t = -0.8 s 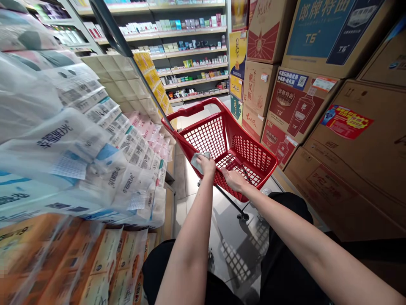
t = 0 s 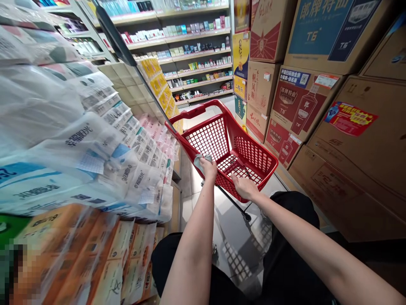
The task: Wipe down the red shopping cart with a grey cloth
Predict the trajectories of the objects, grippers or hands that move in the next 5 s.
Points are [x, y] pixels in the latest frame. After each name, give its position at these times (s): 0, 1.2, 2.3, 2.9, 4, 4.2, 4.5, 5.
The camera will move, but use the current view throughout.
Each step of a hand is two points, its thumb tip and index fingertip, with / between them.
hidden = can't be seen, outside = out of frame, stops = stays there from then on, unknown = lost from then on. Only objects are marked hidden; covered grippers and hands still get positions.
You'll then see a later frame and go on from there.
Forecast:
red shopping cart: [226, 152] [219, 149] [217, 149] [221, 148] [213, 155] [215, 156] [214, 155] [211, 154]
grey cloth: hidden [200, 165] hidden [198, 162] [196, 174] [199, 176] [189, 170] [193, 171]
right hand: [234, 175]/[237, 189] [221, 175]/[225, 186] [217, 179]/[222, 188] [220, 177]/[224, 187] [211, 187]/[215, 195] [211, 187]/[216, 194] [210, 190]/[216, 195] [210, 198]/[216, 196]

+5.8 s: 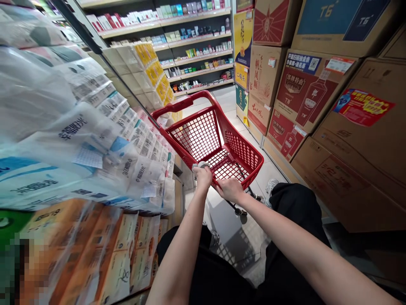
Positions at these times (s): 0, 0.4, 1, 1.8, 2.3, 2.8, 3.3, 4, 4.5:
red shopping cart: [211, 146] [211, 144] [207, 147] [210, 146] [211, 145] [211, 146] [215, 147] [217, 149] [218, 151]
grey cloth: [199, 168] [195, 160] [198, 163] [209, 163] [198, 159] [203, 161] [203, 159] [184, 156] [187, 156]
left hand: [205, 166]/[201, 167] [200, 157]/[195, 158] [209, 168]/[206, 158] [220, 169]/[223, 162] [209, 165]/[211, 158] [214, 168]/[218, 162] [218, 164]/[220, 159] [201, 158]/[203, 155] [201, 160]/[203, 157]
right hand: [218, 186]/[220, 185] [226, 180]/[229, 182] [228, 168]/[235, 177] [231, 167]/[237, 174] [231, 169]/[237, 177] [231, 174]/[238, 177] [233, 169]/[238, 172] [234, 170]/[243, 177] [235, 172]/[244, 180]

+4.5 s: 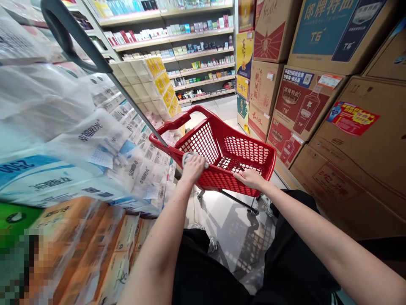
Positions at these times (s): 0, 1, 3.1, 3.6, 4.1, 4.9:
grey cloth: [190, 159] [183, 158] [201, 165] [204, 166] [214, 173] [220, 182]
left hand: [203, 163]/[205, 161] [199, 164]/[202, 160] [208, 165]/[205, 163] [210, 166]/[208, 161] [221, 174]/[219, 169] [227, 184]/[227, 180]
right hand: [234, 175]/[243, 183] [233, 177]/[241, 185] [229, 173]/[235, 184] [231, 171]/[236, 185] [230, 171]/[229, 183] [226, 174]/[228, 185]

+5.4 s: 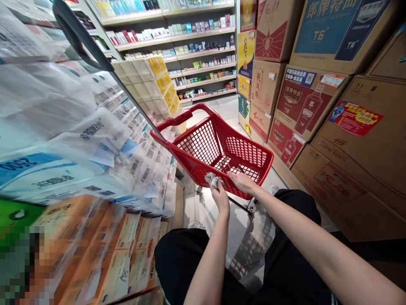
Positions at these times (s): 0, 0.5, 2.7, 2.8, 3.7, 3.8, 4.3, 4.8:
grey cloth: [213, 180] [215, 175] [195, 165] [189, 162] [188, 165] [190, 167] [194, 175] [201, 171]
left hand: [220, 181]/[218, 177] [222, 175]/[215, 170] [198, 164]/[194, 160] [192, 161]/[190, 158] [194, 170]/[191, 164] [194, 172]/[192, 166] [193, 175]/[193, 174] [203, 174]/[202, 170]

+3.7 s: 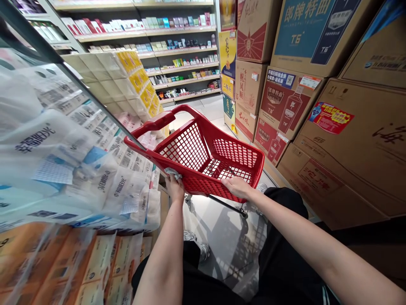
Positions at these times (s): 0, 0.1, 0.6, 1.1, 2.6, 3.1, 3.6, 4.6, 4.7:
grey cloth: [173, 174] [174, 175] [179, 183] [187, 179] [199, 181] [200, 181] [186, 178] [181, 182] [182, 184]
left hand: [179, 178]/[175, 172] [179, 180]/[176, 174] [178, 184]/[178, 182] [189, 182]/[188, 177] [194, 177]/[195, 176] [197, 179]/[194, 178] [184, 177]/[182, 175] [182, 183]/[173, 177] [184, 188]/[179, 182]

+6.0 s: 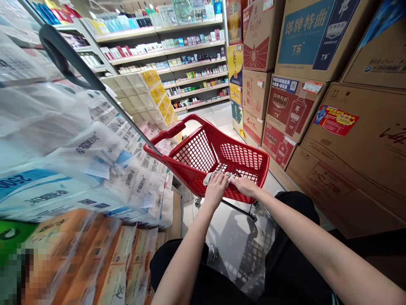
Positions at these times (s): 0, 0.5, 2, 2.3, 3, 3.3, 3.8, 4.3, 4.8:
red shopping cart: [213, 162] [213, 163] [213, 172] [213, 172] [211, 169] stops
grey cloth: [214, 178] [190, 171] [197, 187] [212, 193] [208, 189] [221, 196] [207, 191] [197, 184] [177, 170]
left hand: [226, 184]/[232, 177] [203, 176]/[208, 171] [214, 186]/[214, 186] [228, 195]/[228, 193] [218, 194]/[210, 186] [231, 201]/[224, 192] [216, 193]/[212, 184] [206, 185]/[202, 178] [190, 172]/[182, 166]
right hand: [232, 179]/[235, 188] [233, 180]/[238, 190] [231, 188]/[237, 200] [238, 182]/[233, 187] unknown

